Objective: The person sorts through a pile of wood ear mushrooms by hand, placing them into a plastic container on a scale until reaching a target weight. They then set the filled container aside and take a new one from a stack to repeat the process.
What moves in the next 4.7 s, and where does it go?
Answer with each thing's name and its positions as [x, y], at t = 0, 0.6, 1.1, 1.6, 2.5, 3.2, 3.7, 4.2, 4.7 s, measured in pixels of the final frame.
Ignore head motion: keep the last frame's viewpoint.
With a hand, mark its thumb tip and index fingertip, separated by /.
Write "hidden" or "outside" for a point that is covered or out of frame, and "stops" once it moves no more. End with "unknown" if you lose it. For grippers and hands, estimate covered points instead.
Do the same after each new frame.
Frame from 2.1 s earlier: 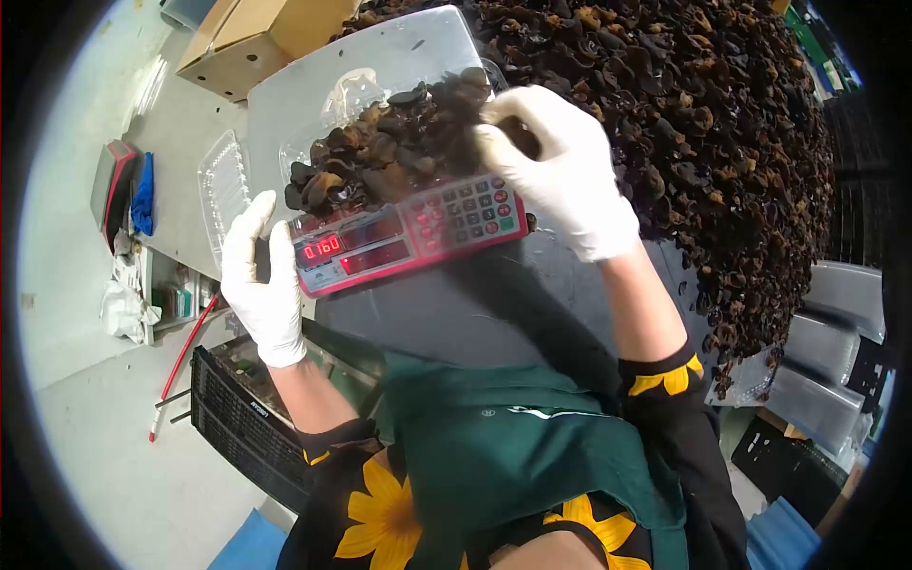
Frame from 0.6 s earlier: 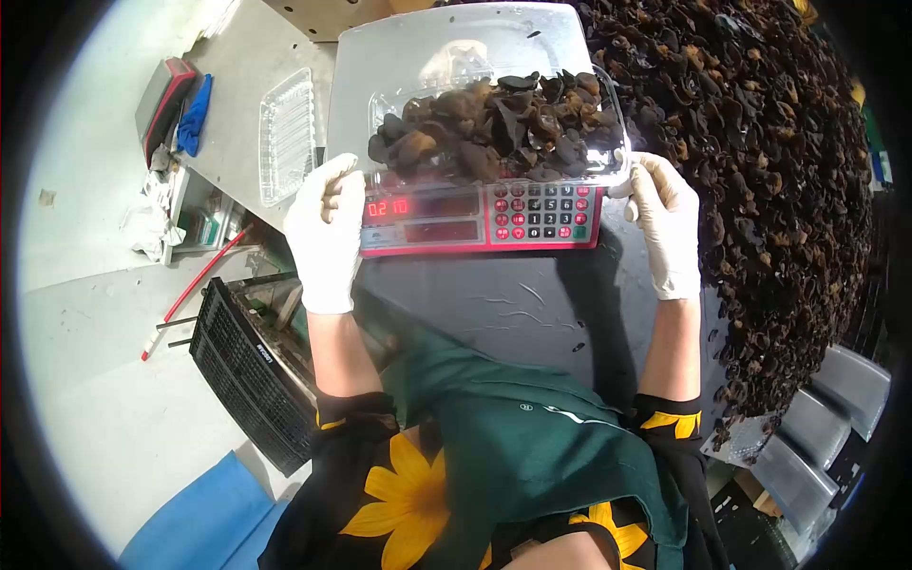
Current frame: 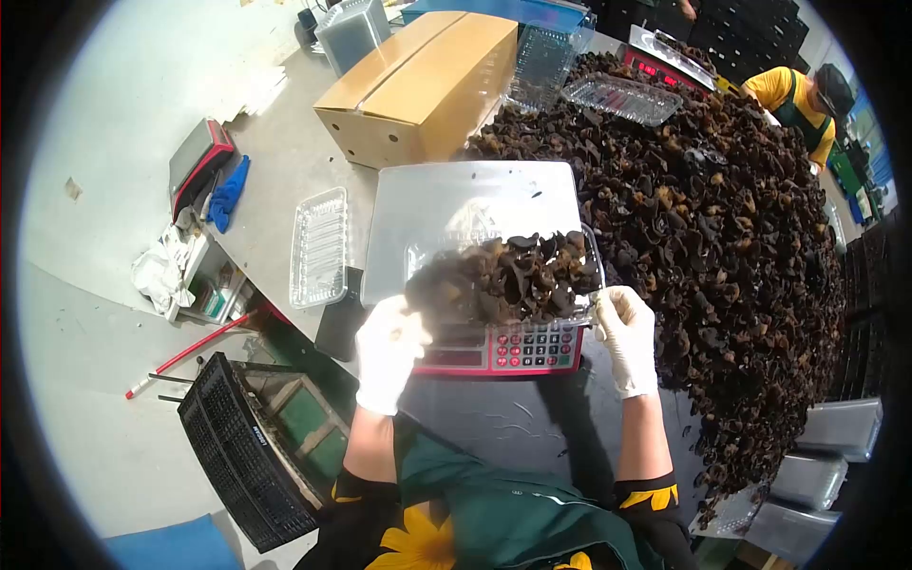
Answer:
clear plastic tray filled with mushrooms: [502, 281] [438, 149] [439, 35] stops
empty clear plastic tray: [319, 247] [319, 247] [319, 247] [328, 249] [597, 439] [583, 443] [577, 456] [570, 451] [571, 451]
empty clear plastic tray: hidden hidden hidden hidden hidden hidden hidden [686, 471] [702, 482]
left hand: [416, 315]/[414, 301] [340, 171]/[345, 169] [313, 259]/[298, 230] [301, 270]/[297, 270] [575, 417]/[579, 402] [547, 476]/[600, 382] [573, 457]/[596, 385] [573, 461]/[603, 396] [573, 457]/[603, 397]
right hand: [597, 296]/[593, 300] [516, 154]/[519, 158] [482, 64]/[474, 72] [619, 190]/[601, 188] [603, 499]/[611, 494] [580, 519]/[577, 507] [609, 494]/[605, 494] [677, 486]/[677, 493] [690, 513]/[684, 508]

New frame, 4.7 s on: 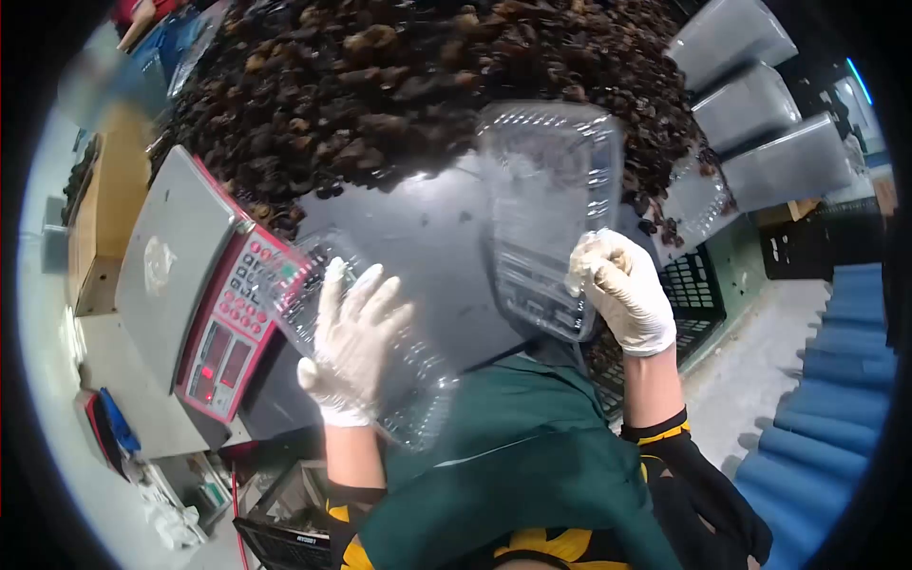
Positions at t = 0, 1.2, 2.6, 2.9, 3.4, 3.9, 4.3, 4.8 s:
empty clear plastic tray: [363, 339] [383, 311] [430, 273] [453, 257] [212, 276] [149, 249] [178, 249] [174, 258]
empty clear plastic tray: [549, 217] [684, 155] stops
empty clear plastic tray: hidden [395, 308] [481, 237] [537, 218] [689, 92] [686, 143] stops
left hand: [301, 365]/[343, 260] [399, 324]/[327, 255] [482, 374]/[355, 254] [483, 375]/[349, 255] [204, 382]/[183, 319] [138, 290]/[123, 264] [245, 221]/[212, 175] [411, 237]/[405, 182]
right hand: [591, 263]/[579, 264] [449, 400]/[430, 376] [479, 386]/[481, 369] [476, 396]/[499, 375] [691, 92]/[696, 70] [533, 150]/[523, 118] [492, 96]/[486, 61] [415, 221]/[414, 167]

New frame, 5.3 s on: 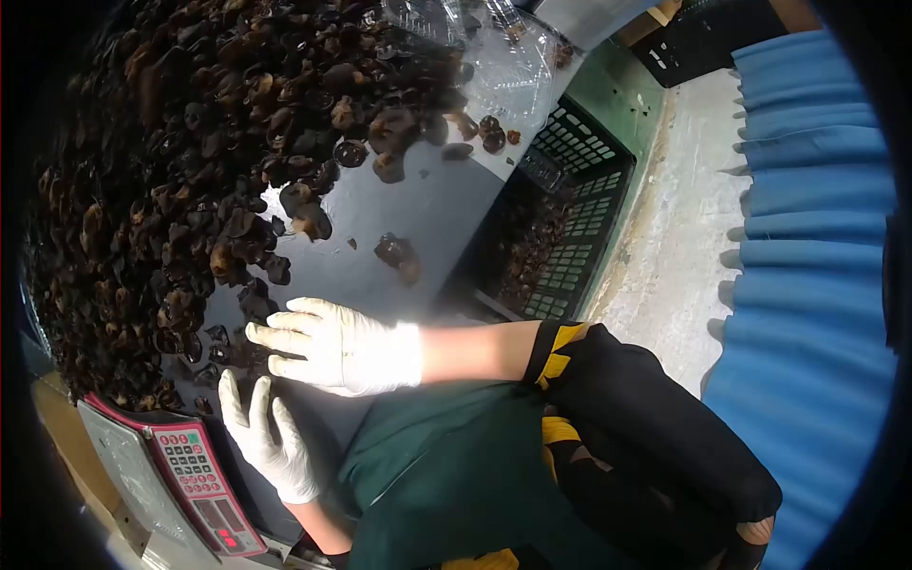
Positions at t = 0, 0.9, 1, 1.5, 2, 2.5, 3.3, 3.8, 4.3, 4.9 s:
brown wood ear mushroom piece: hidden hidden hidden hidden hidden hidden hidden hidden [269, 330] [371, 294]
left hand: [271, 402]/[257, 377] [264, 413]/[237, 395] [263, 414]/[223, 399] [263, 410]/[216, 400] [263, 413]/[217, 406] [269, 411]/[217, 406] [293, 408]/[201, 405] [288, 406]/[203, 397] [289, 409]/[205, 400] [292, 406]/[211, 401]
right hand: [302, 378]/[280, 360] [310, 240]/[273, 231] [296, 271]/[262, 267] [502, 255]/[476, 234] [394, 306]/[370, 239] [303, 323]/[262, 277] [218, 364]/[205, 357] [238, 345]/[198, 316] [279, 330]/[263, 324] [377, 302]/[351, 286]

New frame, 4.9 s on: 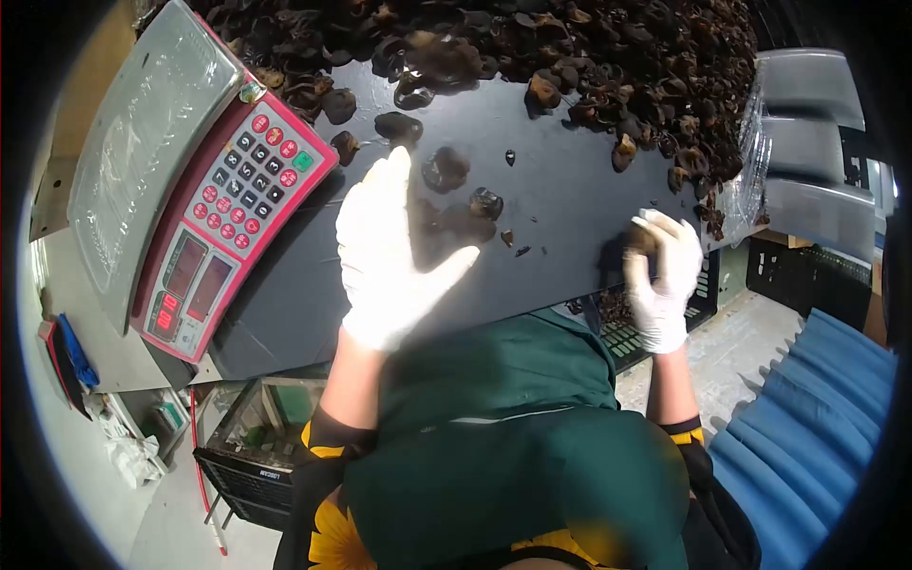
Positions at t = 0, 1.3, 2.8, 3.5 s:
left hand: [467, 248]/[410, 153] [453, 239]/[409, 150] [478, 287]/[404, 159] [513, 234]/[525, 151]
right hand: [630, 247]/[639, 221] [551, 260]/[567, 192] [543, 283]/[557, 211] [629, 99]/[655, 54]

